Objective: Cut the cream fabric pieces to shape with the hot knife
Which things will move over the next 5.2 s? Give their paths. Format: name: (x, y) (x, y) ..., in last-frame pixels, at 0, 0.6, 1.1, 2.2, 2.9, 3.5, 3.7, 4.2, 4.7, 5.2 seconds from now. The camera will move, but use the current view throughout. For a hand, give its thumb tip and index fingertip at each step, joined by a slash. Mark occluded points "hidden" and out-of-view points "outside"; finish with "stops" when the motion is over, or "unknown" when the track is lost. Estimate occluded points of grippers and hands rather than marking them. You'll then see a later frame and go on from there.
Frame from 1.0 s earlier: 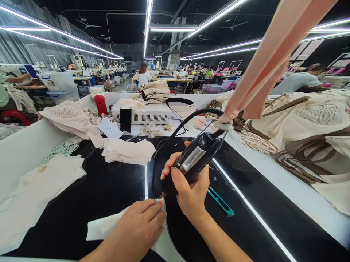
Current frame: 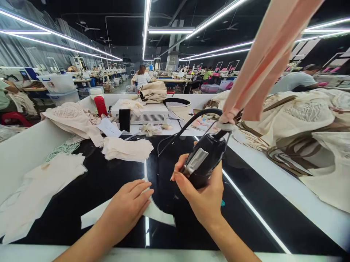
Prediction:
black hot knife: (202, 162) (215, 180) (213, 178) (214, 179) (220, 188) (234, 190) (239, 189) (227, 178) (213, 176) (226, 177)
left hand: (147, 204)/(153, 196) (173, 248)/(171, 227) (169, 248)/(169, 223) (168, 247)/(169, 226) (165, 242)/(166, 225) (162, 240)/(162, 228) (164, 239)/(163, 228) (164, 240)/(165, 232) (166, 245)/(167, 234) (164, 241)/(165, 232)
right hand: (171, 173)/(189, 158) (183, 188)/(199, 173) (180, 187)/(199, 174) (182, 186)/(200, 171) (185, 193)/(204, 170) (200, 200)/(213, 170) (199, 198)/(215, 169) (195, 187)/(211, 161) (183, 183)/(200, 160) (192, 185)/(209, 161)

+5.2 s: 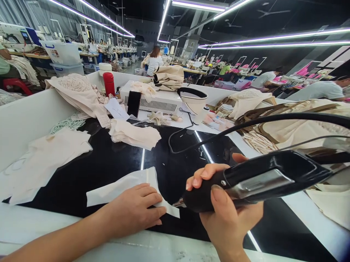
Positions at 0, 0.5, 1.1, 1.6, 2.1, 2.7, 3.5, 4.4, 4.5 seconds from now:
black hot knife: (256, 180) (261, 188) (261, 193) (255, 193) (233, 157) (210, 153) (196, 154) (200, 163) (202, 163)
cream fabric piece: (131, 184) (131, 183) (131, 184) (130, 185) (149, 194) (137, 203) (133, 206) stops
left hand: (161, 223)/(162, 216) (161, 224)/(162, 214) (160, 223)/(162, 216) (157, 214)/(160, 208) (141, 203)/(146, 208) (151, 207)/(157, 192) (148, 206)/(154, 193) (149, 208)/(155, 193) (148, 210)/(155, 193)
right hand: (211, 182)/(234, 159) (214, 189)/(235, 163) (211, 193)/(234, 168) (211, 193)/(234, 168) (199, 162)/(214, 159) (183, 159)/(195, 152) (171, 163)/(185, 151) (175, 167)/(185, 157) (176, 168)/(186, 160)

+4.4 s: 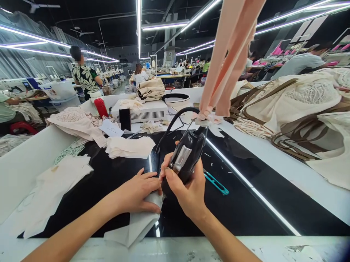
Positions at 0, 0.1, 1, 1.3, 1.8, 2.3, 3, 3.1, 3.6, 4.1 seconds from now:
black hot knife: (184, 160) (186, 159) (193, 162) (189, 162) (186, 164) (196, 159) (219, 170) (217, 169) (175, 144) (172, 144)
cream fabric piece: (142, 218) (141, 218) (149, 215) (147, 203) (148, 204) (145, 214) (144, 217) (144, 217) (148, 219) (148, 219)
left hand: (158, 219)/(161, 201) (158, 221)/(162, 202) (149, 215)/(151, 215) (152, 218)/(157, 219) (150, 219)/(158, 218) (141, 203)/(152, 203) (145, 199)/(154, 197) (146, 200)/(154, 198) (147, 200)/(157, 200) (147, 201)/(156, 200)
right hand: (164, 169)/(172, 158) (165, 170)/(173, 160) (167, 172)/(181, 165) (163, 173)/(177, 164) (162, 175)/(174, 169) (172, 168)/(183, 151) (190, 181)/(200, 158) (190, 179)/(199, 156) (157, 153)/(168, 139) (155, 154)/(165, 139)

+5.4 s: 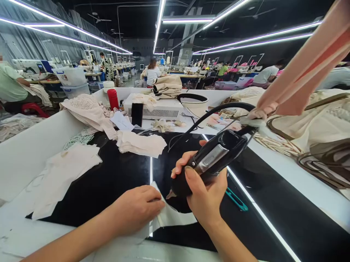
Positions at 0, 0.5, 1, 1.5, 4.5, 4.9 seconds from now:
black hot knife: (211, 161) (207, 163) (250, 179) (259, 192) (221, 153) (221, 153)
cream fabric piece: (154, 217) (154, 217) (155, 215) (141, 206) (148, 191) (138, 186)
left hand: (161, 212)/(164, 213) (155, 213)/(162, 215) (159, 216)/(165, 215) (162, 222)/(170, 218) (154, 172)/(153, 166) (138, 166)/(142, 177)
right hand: (182, 167)/(197, 157) (180, 170)/(192, 163) (208, 185)/(227, 160) (205, 192)/(231, 171) unknown

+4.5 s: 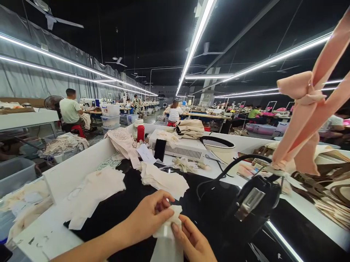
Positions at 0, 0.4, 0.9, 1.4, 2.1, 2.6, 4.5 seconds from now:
cream fabric piece: (168, 237) (158, 226) (164, 185) (162, 180) stops
cream fabric piece: hidden hidden hidden hidden (96, 195) (96, 195) (103, 193)
left hand: (174, 217)/(173, 209) (158, 204)/(159, 220) (155, 166)/(152, 173) (151, 171)/(148, 170) (126, 169)/(123, 172) (105, 184)/(100, 187) (113, 178)/(110, 176)

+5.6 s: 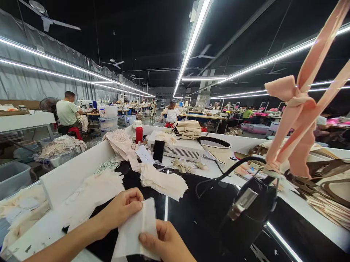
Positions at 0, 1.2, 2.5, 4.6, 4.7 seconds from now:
black hot knife: (249, 212) (249, 212) (249, 212) hidden (247, 244)
cream fabric piece: (138, 231) (148, 233) (157, 236) (156, 242) (154, 239)
left hand: (147, 208)/(137, 211) outside/(166, 255) outside outside outside
right hand: (141, 238)/(134, 244) (170, 226)/(160, 225) (226, 212)/(283, 197) unknown

